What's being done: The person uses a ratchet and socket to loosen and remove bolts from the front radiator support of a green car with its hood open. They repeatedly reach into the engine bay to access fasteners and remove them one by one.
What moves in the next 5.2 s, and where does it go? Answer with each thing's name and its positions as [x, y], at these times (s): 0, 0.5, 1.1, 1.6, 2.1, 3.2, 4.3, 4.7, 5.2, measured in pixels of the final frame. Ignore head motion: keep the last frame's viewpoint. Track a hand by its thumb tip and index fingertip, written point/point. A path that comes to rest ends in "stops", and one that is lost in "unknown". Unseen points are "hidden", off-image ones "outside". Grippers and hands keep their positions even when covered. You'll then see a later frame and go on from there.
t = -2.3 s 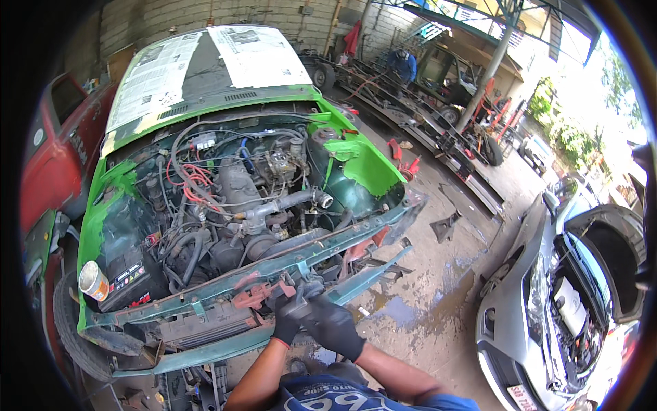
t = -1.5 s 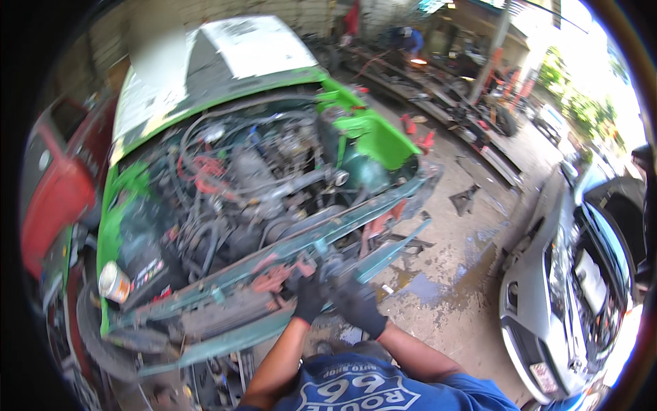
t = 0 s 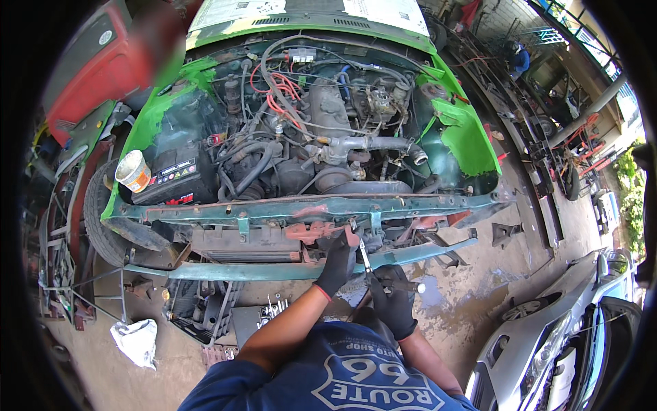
chrome ratchet with extension and socket: [388, 288] [393, 274] [435, 291] [433, 287] [382, 277] [266, 228] [323, 197] [310, 254] [322, 258]
small metal bolt: hidden hidden [372, 280] [368, 294] [303, 268] hidden hidden hidden hidden
left hand: [358, 234]/[362, 233] [344, 249]/[351, 247] [370, 284]/[367, 271] [366, 299]/[364, 288] [298, 274]/[304, 259] [299, 236]/[312, 235] [291, 223]/[301, 223] [302, 222]/[312, 217] [308, 221]/[315, 218]
right hand: [373, 280]/[376, 276] [393, 277]/[390, 270] [432, 291]/[426, 285] [429, 287]/[422, 283] [383, 271]/[377, 268] [295, 250]/[277, 222] [331, 232]/[323, 211] [318, 262]/[313, 237] [332, 267]/[326, 248]

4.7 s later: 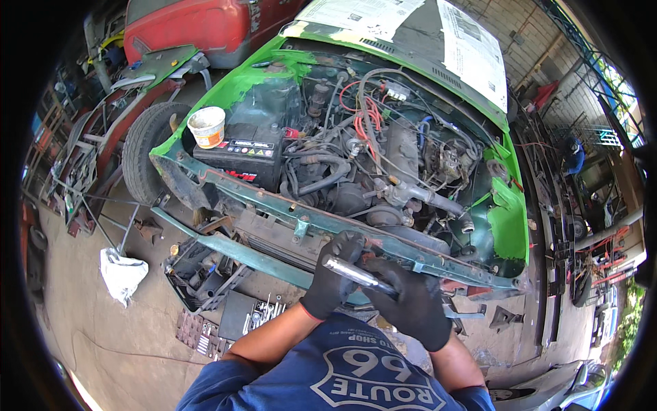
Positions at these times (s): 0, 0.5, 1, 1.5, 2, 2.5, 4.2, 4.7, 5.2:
chrome ratchet with extension and socket: [364, 279] [373, 287] [414, 266] [426, 281] [420, 291] [430, 321] [363, 356] [348, 329] [344, 313]
left hand: [364, 249]/[371, 247] [371, 250]/[375, 250] [384, 264]/[394, 260] [396, 280]/[398, 278] [214, 141]/[215, 133] [213, 118]/[231, 96] [313, 273]/[317, 264] [331, 283]/[331, 271] [339, 285]/[339, 275]
right hand: [369, 289]/[372, 266] [379, 297]/[380, 280] [405, 280]/[407, 270] [408, 290]/[407, 277] [403, 298]/[404, 299] [412, 320]/[409, 314] [359, 359]/[357, 356] [340, 331]/[349, 328] [336, 315]/[348, 312]

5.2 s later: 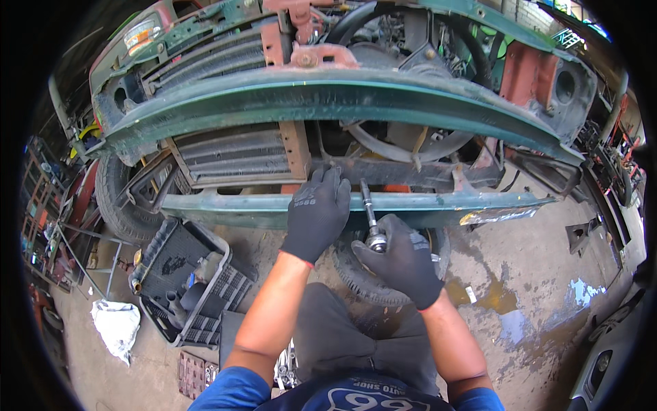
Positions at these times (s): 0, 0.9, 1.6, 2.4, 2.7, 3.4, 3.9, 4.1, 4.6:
chrome ratchet with extension and socket: [376, 238] [351, 214] [353, 214] [354, 206] [351, 203] [356, 199] [363, 203] [366, 205] [426, 187]
left hand: [343, 183]/[336, 169] [369, 148]/[359, 156] [367, 149]/[356, 157] [368, 150]/[358, 152] [369, 145]/[360, 144] [370, 150]/[365, 148] [368, 246]/[364, 237] [381, 247]/[376, 238] [442, 260]/[444, 238]
right hand: [360, 247]/[382, 234] [344, 219]/[363, 207] [336, 213]/[353, 212] [333, 195]/[342, 205] [326, 204]/[327, 201] [338, 209]/[336, 206] [335, 206]/[342, 211] [335, 209]/[346, 212] [355, 216]/[366, 207]

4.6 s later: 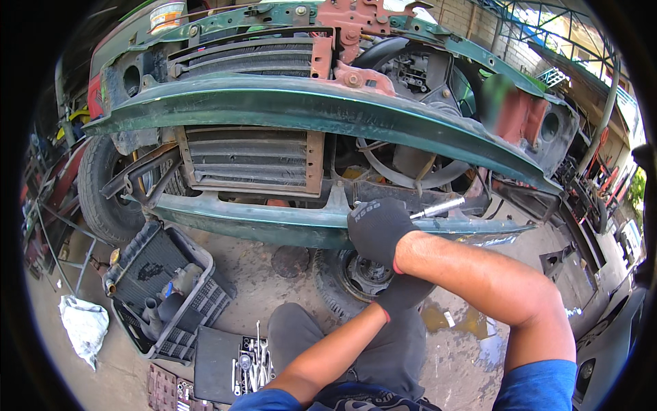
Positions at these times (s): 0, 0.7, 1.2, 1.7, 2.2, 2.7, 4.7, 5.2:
chrome ratchet with extension and socket: [426, 212] [358, 241] [346, 215] [352, 214] [342, 232] [417, 226] [408, 211] [325, 237]
left hand: [431, 282]/[432, 262] [284, 300]/[289, 290] [364, 192]/[359, 188] [371, 175]/[367, 170] [378, 172]/[372, 167] [368, 166]/[363, 164] [367, 170]/[359, 166] [367, 169]/[356, 166]
right hand: [358, 235]/[368, 227] [346, 212]/[347, 224] [343, 219]/[349, 219] [336, 222]/[347, 217] [359, 200]/[344, 211] [345, 222]/[349, 215] [341, 223]/[344, 214] [341, 196]/[335, 215]

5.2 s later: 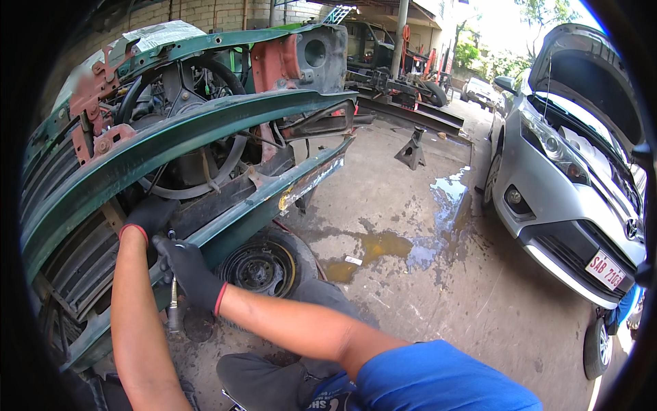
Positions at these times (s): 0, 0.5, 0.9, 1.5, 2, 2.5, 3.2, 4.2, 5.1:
chrome ratchet with extension and socket: [174, 283] [174, 246] [176, 244] [168, 272] [222, 214] [175, 243] [171, 285] [176, 239] [217, 192]
right hand: [160, 241]/[167, 260] [162, 267]/[168, 267] [169, 257]/[177, 260] [164, 237]/[162, 254] [179, 263]/[180, 256] [168, 261]/[171, 255] [168, 228]/[164, 250] [174, 257]/[179, 252] [184, 260]/[184, 249]

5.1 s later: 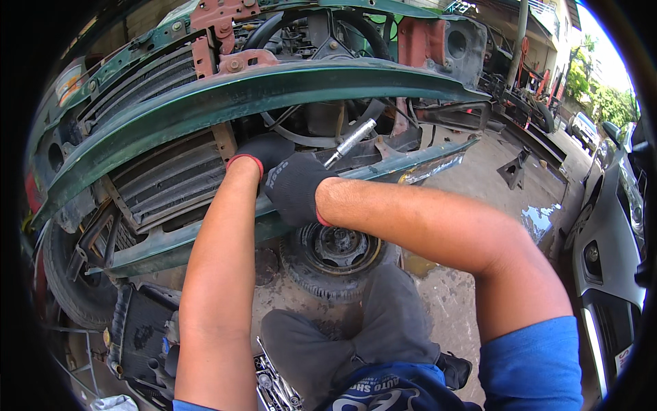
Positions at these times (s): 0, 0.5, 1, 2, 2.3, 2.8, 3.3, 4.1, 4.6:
chrome ratchet with extension and socket: [344, 149] [287, 183] [299, 224] [290, 211] [294, 185] [292, 216] [350, 149] [324, 183] [312, 201]
left hand: [288, 147]/[284, 153] [286, 144]/[282, 149] [285, 144]/[280, 148] [290, 143]/[289, 147] [290, 141]/[290, 145] [289, 143]/[287, 148] [288, 146]/[288, 147] [314, 140]/[311, 135] [337, 126]/[336, 122]
right hand: [288, 205]/[290, 194] [270, 191]/[276, 193] [297, 167]/[280, 191] [292, 166]/[281, 192] [283, 211]/[290, 192] [311, 161]/[285, 176] [289, 206]/[294, 192] [293, 204]/[300, 193] [327, 167]/[332, 144]

